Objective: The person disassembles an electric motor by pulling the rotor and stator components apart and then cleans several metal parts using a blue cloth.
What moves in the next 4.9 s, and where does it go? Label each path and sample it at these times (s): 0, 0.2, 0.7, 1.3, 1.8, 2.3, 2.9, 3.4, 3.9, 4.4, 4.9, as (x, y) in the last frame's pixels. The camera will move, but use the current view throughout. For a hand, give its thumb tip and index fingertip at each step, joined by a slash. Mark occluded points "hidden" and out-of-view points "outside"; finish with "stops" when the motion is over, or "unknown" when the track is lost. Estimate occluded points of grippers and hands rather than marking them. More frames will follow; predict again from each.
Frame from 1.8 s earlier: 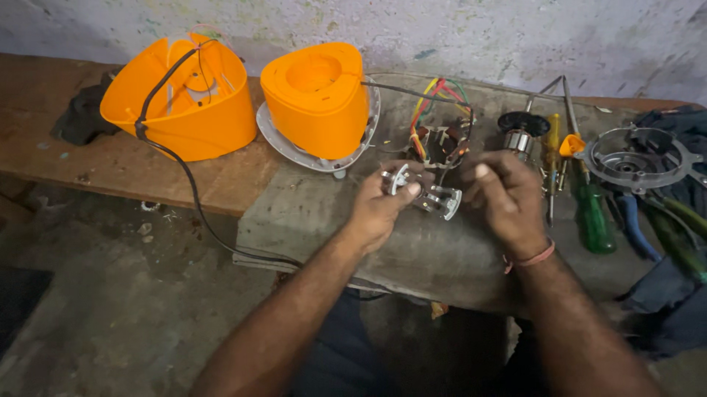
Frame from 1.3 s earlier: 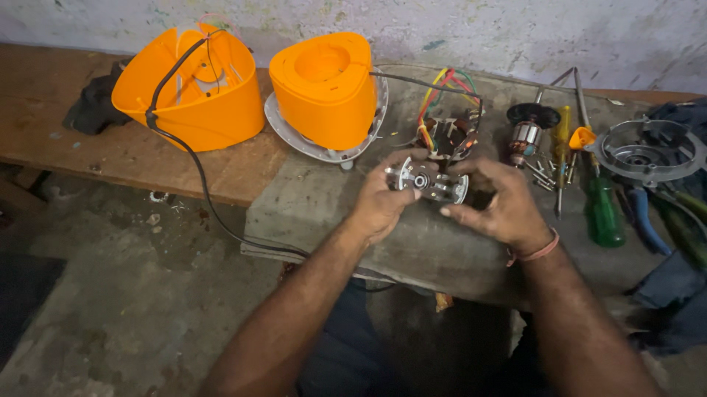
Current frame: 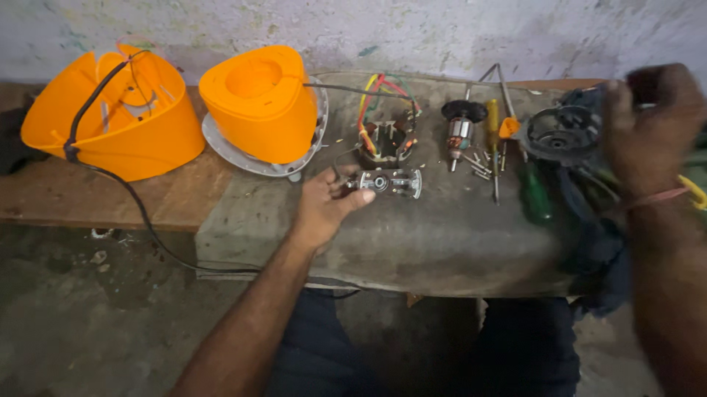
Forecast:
silver metal motor end bracket: (388, 183) (389, 182) (387, 183) (386, 183) (385, 182) (387, 182) (389, 184) (389, 183) (384, 186) (370, 191) (370, 191)
blue cloth: (599, 245) (599, 245) (599, 245) (599, 245) (599, 245) (599, 245) (646, 224) (680, 223) (604, 230) (497, 241) (418, 298)
yellow-handled scissors: (694, 192) (694, 192) (666, 186) (605, 88) (509, 133) (509, 143) (487, 145) stops
left hand: (368, 196)/(361, 171) (370, 198)/(359, 171) (370, 200)/(356, 166) (368, 200)/(357, 165) (368, 201)/(358, 167) (369, 201)/(355, 165) (369, 202)/(356, 167) (370, 202)/(360, 168) (360, 203)/(331, 164) (435, 290)/(420, 220) (377, 290)/(384, 279)
right hand: (622, 99)/(628, 96) (621, 149)/(642, 145) (626, 150)/(641, 147) (585, 100)/(580, 77) (506, 111)/(519, 109) (512, 109)/(511, 108) (615, 142)/(637, 131) outside unknown

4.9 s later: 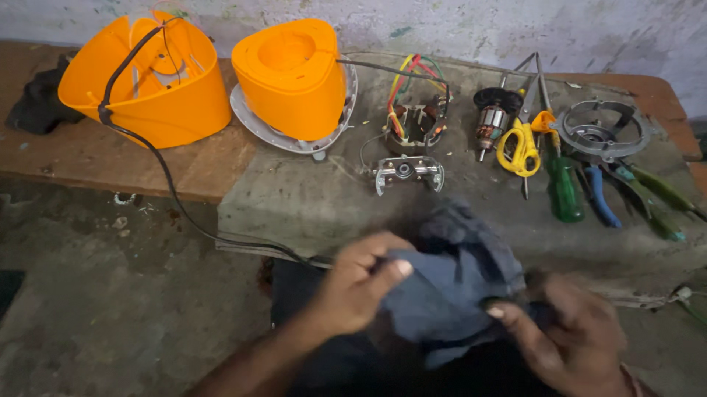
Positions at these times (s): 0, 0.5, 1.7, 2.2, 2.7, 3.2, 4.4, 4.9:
blue cloth: (453, 281) (451, 315) (502, 226) (495, 214) (480, 215) (463, 246) (479, 239) (462, 251)
left hand: (407, 271)/(414, 261) (450, 293)/(457, 276) (403, 194)/(404, 151) (396, 193)/(407, 156) (400, 192)/(406, 154) stops
right hand: (501, 319)/(529, 312) (462, 347)/(459, 301) (413, 232)/(422, 184) (405, 225)/(424, 168) (423, 223)/(423, 170) (419, 214)/(423, 169) (422, 217)/(429, 153) (439, 197)/(442, 156)

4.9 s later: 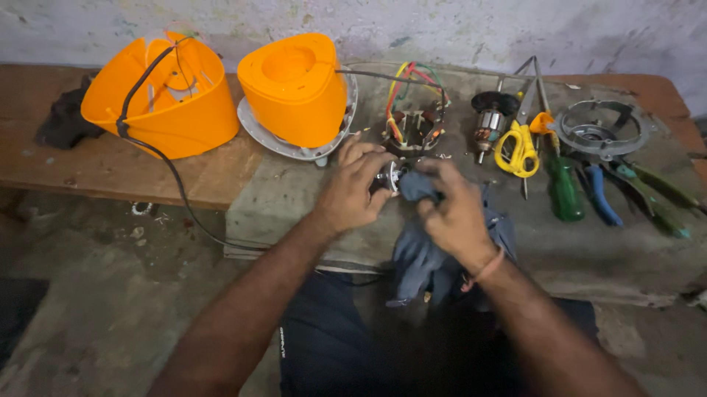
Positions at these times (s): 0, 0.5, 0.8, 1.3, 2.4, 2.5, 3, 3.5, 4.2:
silver metal motor end bracket: (400, 174) (391, 172) (392, 173) (393, 173) (413, 167) (412, 167) (415, 167) (414, 168) (395, 177)
blue cloth: (433, 251) (471, 223) (450, 251) (434, 255) (428, 266) (426, 263) (426, 264) (425, 262) (424, 256)
right hand: (428, 201)/(428, 160) (400, 214)/(405, 154) (406, 211)/(413, 153) (408, 206)/(408, 149) (418, 218)/(407, 181) (417, 217)/(414, 186) (415, 220)/(405, 185) (423, 212)/(427, 192) (404, 198)/(399, 165)

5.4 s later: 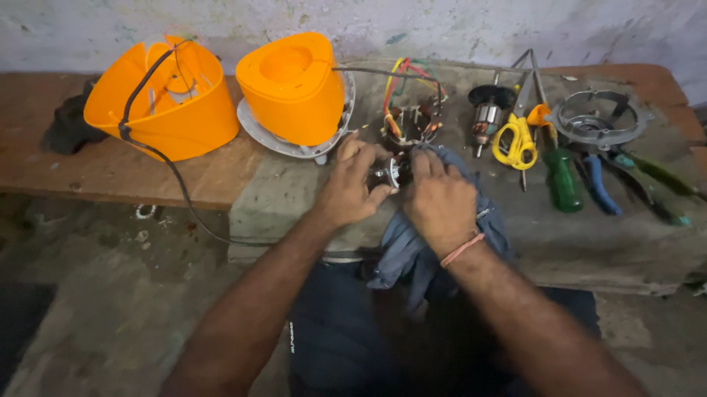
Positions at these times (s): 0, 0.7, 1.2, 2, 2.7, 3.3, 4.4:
blue cloth: (422, 248) (421, 247) (423, 248) (422, 246) (420, 250) (437, 245) (603, 244)
left hand: (388, 192)/(385, 156) (390, 190)/(386, 153) (387, 191)/(385, 153) (387, 191)/(385, 156) (387, 191)/(385, 154) (384, 205)/(349, 153) (424, 288)/(436, 248)
right hand: (417, 181)/(418, 155) (422, 183)/(413, 157) (412, 187)/(402, 163) (416, 192)/(404, 162) (420, 190)/(413, 160) (477, 190)/(478, 167) (549, 224)/(598, 167)

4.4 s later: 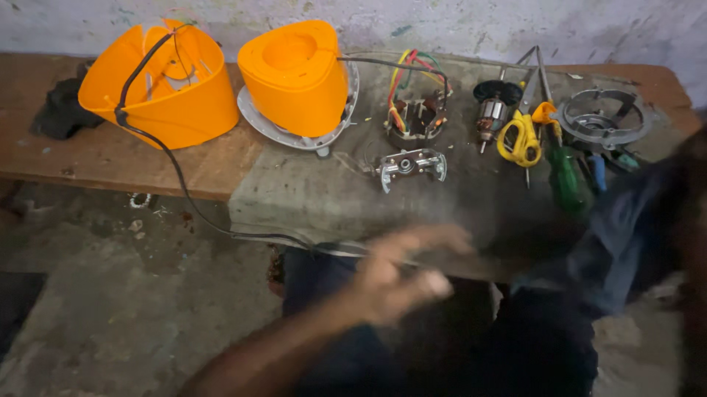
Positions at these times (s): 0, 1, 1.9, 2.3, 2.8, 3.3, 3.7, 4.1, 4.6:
silver metal motor end bracket: (412, 165) (412, 162) (456, 157) (457, 151) (458, 148) (461, 146) (467, 139) stops
blue cloth: (624, 243) (593, 89) (609, 71) stops
left hand: (439, 282)/(452, 242) (395, 195)/(386, 151) (423, 176)/(415, 124) (416, 158)/(417, 136) (425, 148)/(420, 135) (426, 146)/(422, 136) (430, 141)/(428, 132) (426, 136)/(427, 127) (432, 135)/(429, 127)
right hand: (566, 222)/(619, 166) (566, 82)/(563, 51) (467, 157)/(470, 137) (479, 144)/(477, 129) (489, 132)/(477, 120) (492, 131)/(474, 125) (475, 157)/(476, 121) (488, 146)/(476, 127) (495, 138)/(481, 130)

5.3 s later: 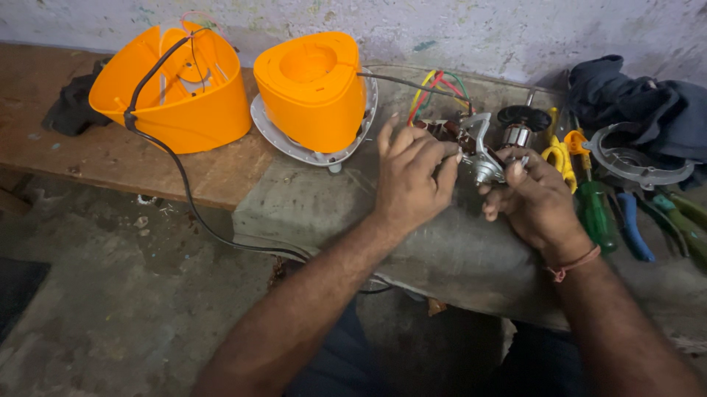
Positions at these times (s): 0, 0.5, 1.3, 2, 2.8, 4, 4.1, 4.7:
left hand: (456, 159)/(454, 152) (462, 159)/(457, 151) (457, 147)/(460, 132) (459, 145)/(458, 132) (461, 141)/(455, 135) (443, 170)/(443, 158) (444, 170)/(443, 159) (445, 171)/(443, 164)
right hand: (517, 164)/(499, 156) (515, 164)/(499, 159) (517, 165)/(501, 158) (516, 165)/(501, 159) (516, 165)/(503, 158) (490, 192)/(505, 167) stops

